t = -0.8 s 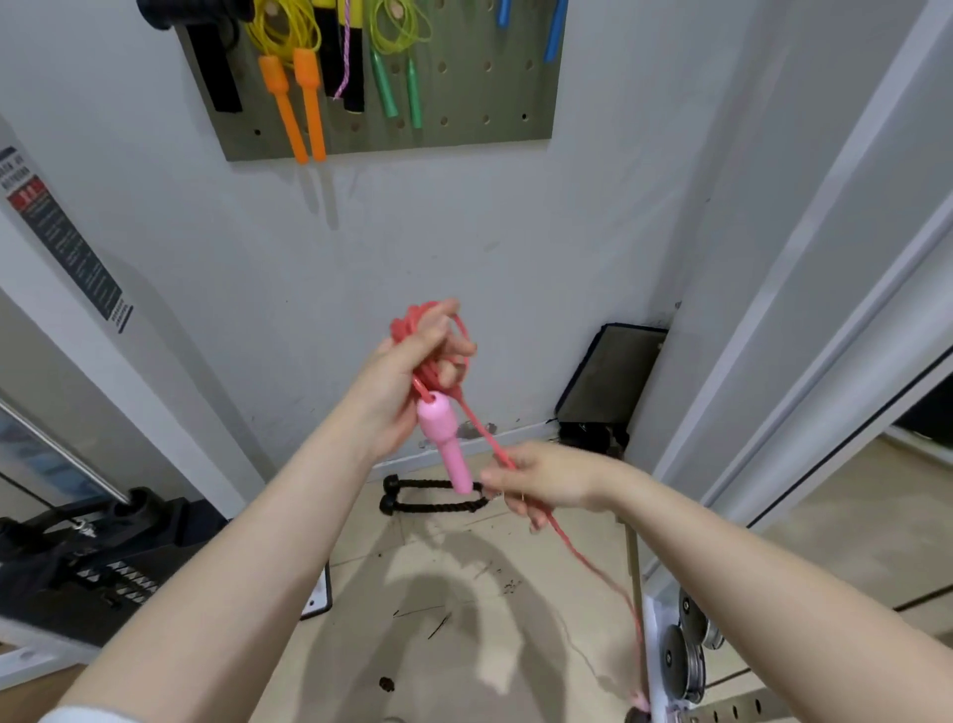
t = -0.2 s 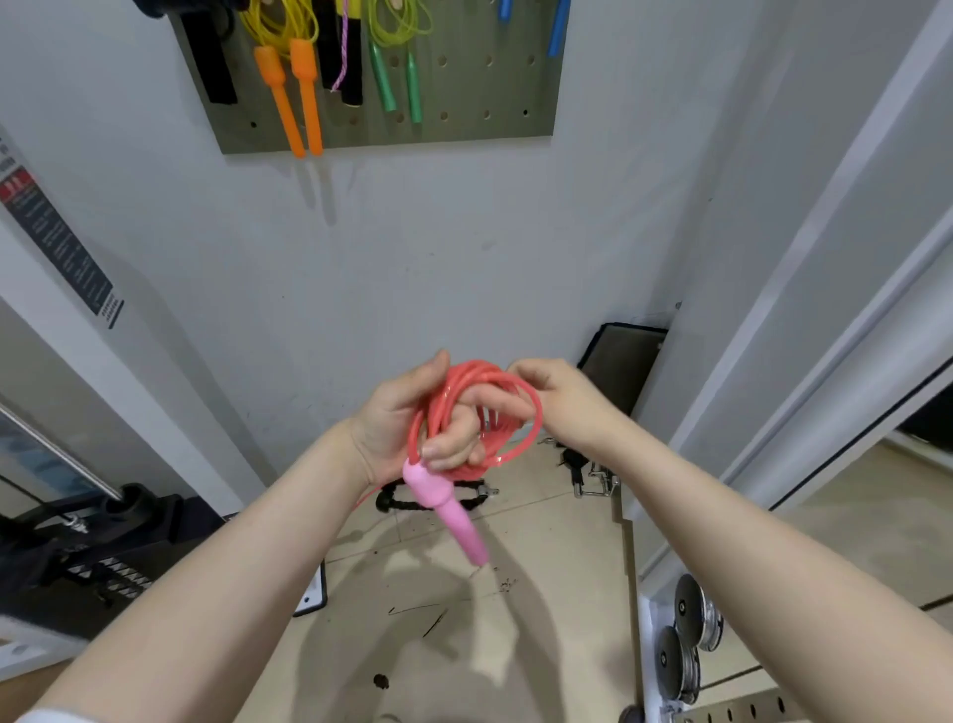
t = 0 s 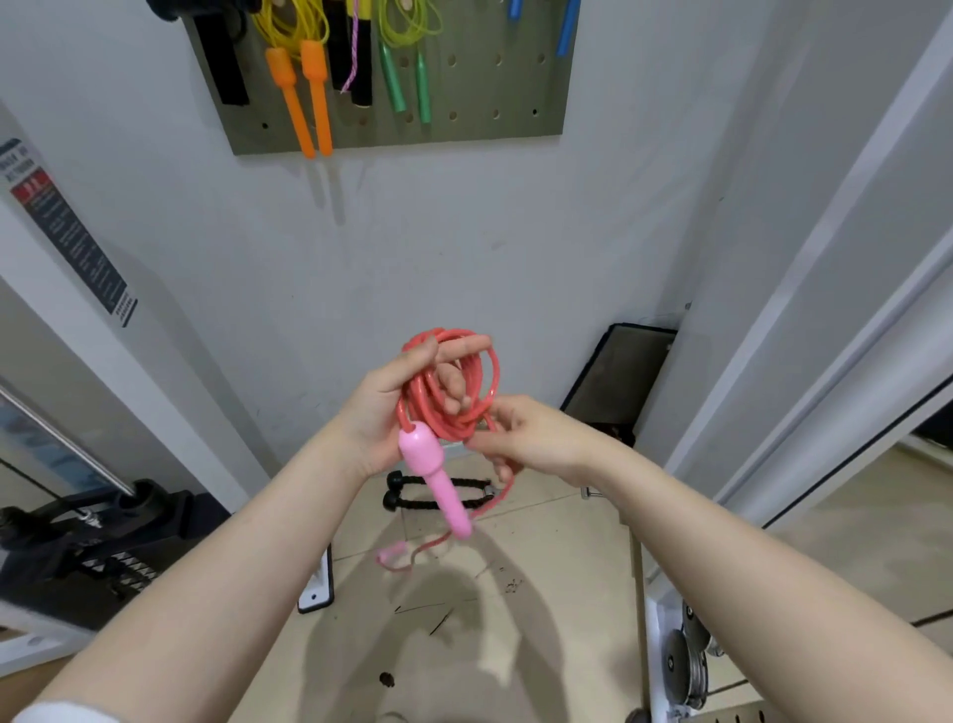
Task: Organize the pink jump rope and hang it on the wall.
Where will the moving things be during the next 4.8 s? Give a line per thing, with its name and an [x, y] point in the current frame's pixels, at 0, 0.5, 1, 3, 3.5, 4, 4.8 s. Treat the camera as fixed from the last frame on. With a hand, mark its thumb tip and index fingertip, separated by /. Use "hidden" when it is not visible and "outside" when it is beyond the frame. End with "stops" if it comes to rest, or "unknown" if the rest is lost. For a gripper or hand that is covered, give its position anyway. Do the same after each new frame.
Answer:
pink jump rope: [448, 389] [453, 430] [446, 398] [489, 436] [476, 431] [483, 408] [494, 412]
left hand: [449, 348]/[496, 350] [490, 382]/[492, 438] [459, 372]/[474, 348] [516, 414]/[505, 425] [461, 390]/[466, 409] [469, 386]/[478, 405] [478, 368]/[476, 390]
right hand: [461, 436]/[463, 441] [473, 409]/[499, 418] [495, 461]/[498, 480] [495, 464]/[493, 412] [478, 414]/[488, 419] [407, 575]/[400, 504] [520, 347]/[493, 329]

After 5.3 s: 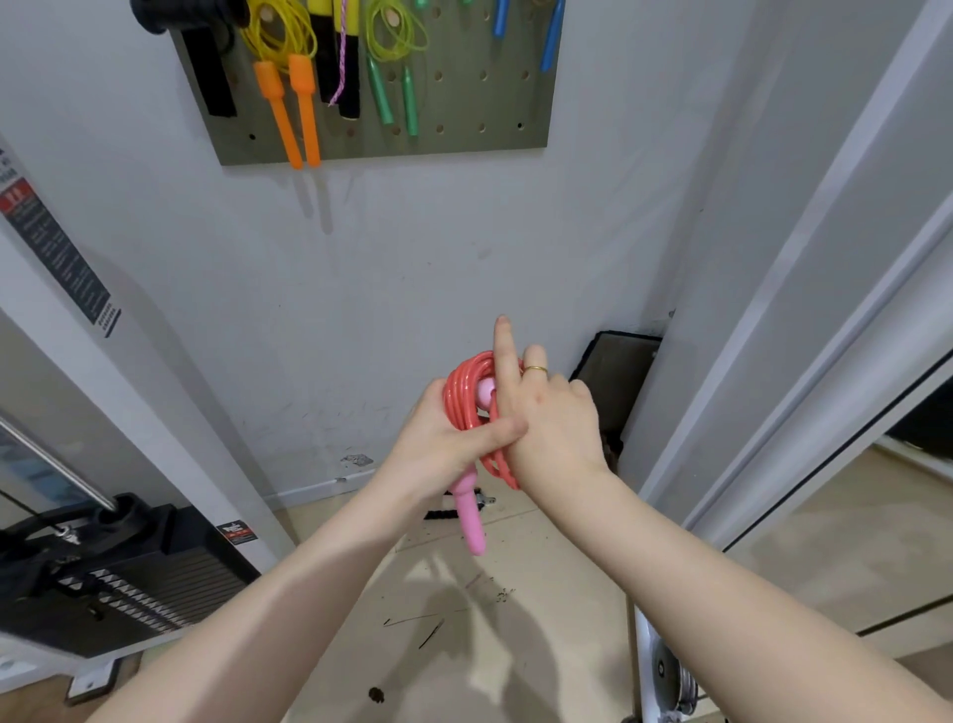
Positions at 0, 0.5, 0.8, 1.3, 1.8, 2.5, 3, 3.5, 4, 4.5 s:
pink jump rope: [475, 410] [488, 402] [483, 386] [437, 358] [381, 307] [330, 230] [294, 206] [285, 112] outside outside
left hand: [529, 423]/[515, 403] [487, 387]/[496, 377] [494, 366]/[489, 358] [434, 339]/[447, 347] [373, 288]/[413, 302] [335, 219]/[335, 209] [291, 184]/[297, 173] [287, 97]/[296, 73] outside outside
right hand: [502, 394]/[504, 301] [527, 310]/[455, 366] [537, 276]/[455, 364] [470, 361]/[421, 324] [402, 314]/[381, 308] [293, 202]/[309, 206] [277, 175]/[275, 154] [273, 92]/[268, 73] outside outside

